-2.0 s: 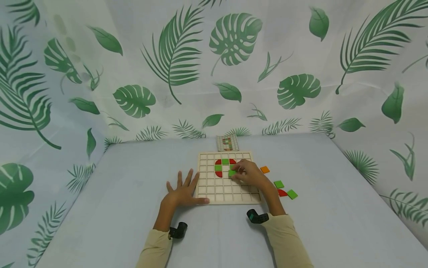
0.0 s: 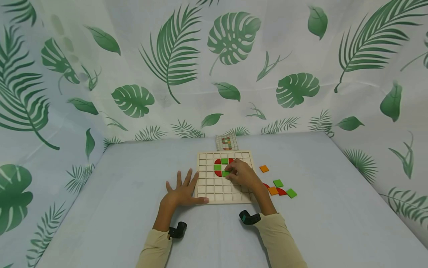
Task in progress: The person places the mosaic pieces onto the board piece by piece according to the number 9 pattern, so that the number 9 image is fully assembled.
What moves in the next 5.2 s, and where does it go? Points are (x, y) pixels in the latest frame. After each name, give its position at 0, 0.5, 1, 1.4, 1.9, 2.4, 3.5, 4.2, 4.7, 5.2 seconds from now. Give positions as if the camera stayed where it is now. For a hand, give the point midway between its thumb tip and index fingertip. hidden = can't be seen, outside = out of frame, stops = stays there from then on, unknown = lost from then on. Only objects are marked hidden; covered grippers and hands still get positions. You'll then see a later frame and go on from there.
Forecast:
right hand: (232, 174) (232, 174) (233, 173) (238, 170) (249, 167) (260, 166) (272, 170) (271, 168) stops

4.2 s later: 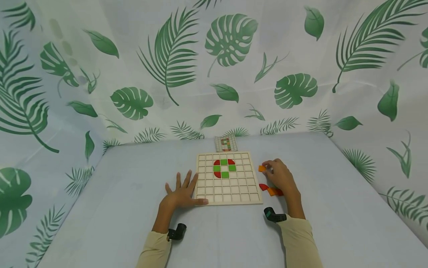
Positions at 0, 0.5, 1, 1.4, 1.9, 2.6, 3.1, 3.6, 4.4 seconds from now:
orange square tile: (262, 169) (262, 169) (261, 169) (258, 168) (252, 168) (245, 170) (238, 171) (235, 174) (233, 174)
right hand: (270, 169) (270, 170) (268, 168) (265, 167) (259, 167) (250, 169) (244, 171) (240, 173) (239, 174)

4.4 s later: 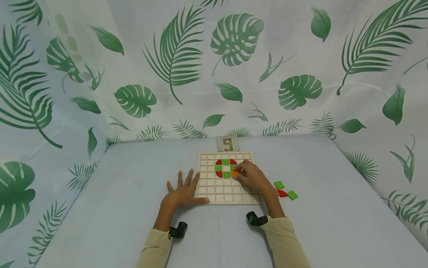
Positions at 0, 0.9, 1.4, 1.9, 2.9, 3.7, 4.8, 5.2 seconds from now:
right hand: (241, 174) (241, 174) (241, 174) (243, 173) (255, 172) (275, 175) (286, 183) (285, 183)

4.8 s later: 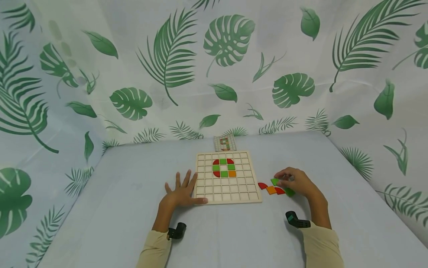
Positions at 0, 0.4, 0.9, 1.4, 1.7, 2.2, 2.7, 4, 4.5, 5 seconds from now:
green square tile: (275, 182) (275, 181) (275, 179) (272, 177) (269, 176) (261, 175) (252, 176) (235, 179) stops
right hand: (283, 180) (282, 181) (281, 179) (279, 176) (275, 175) (267, 175) (259, 176) (242, 180) stops

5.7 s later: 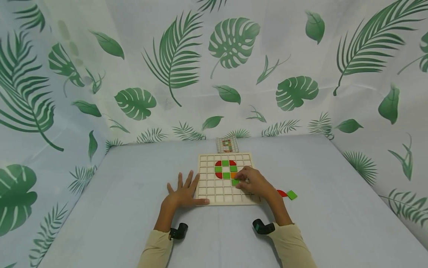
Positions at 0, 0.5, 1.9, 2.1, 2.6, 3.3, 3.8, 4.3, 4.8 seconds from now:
green square tile: (292, 195) (292, 195) (292, 195) (292, 195) (292, 195) (292, 189) (292, 188) stops
right hand: (242, 183) (243, 182) (274, 181) (281, 183) (293, 191) (297, 190) stops

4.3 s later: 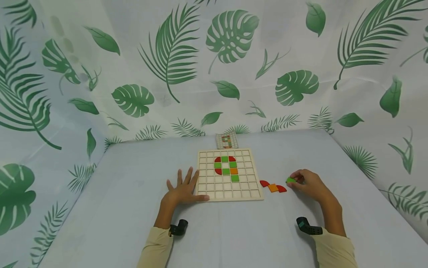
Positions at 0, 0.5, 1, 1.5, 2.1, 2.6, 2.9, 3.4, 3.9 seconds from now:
green square tile: (290, 181) (291, 180) (288, 177) (277, 176) (260, 178) (250, 180) (246, 182) (239, 185) (236, 186)
right hand: (296, 183) (296, 181) (292, 179) (282, 177) (265, 178) (255, 181) (251, 183) (245, 187) (242, 187)

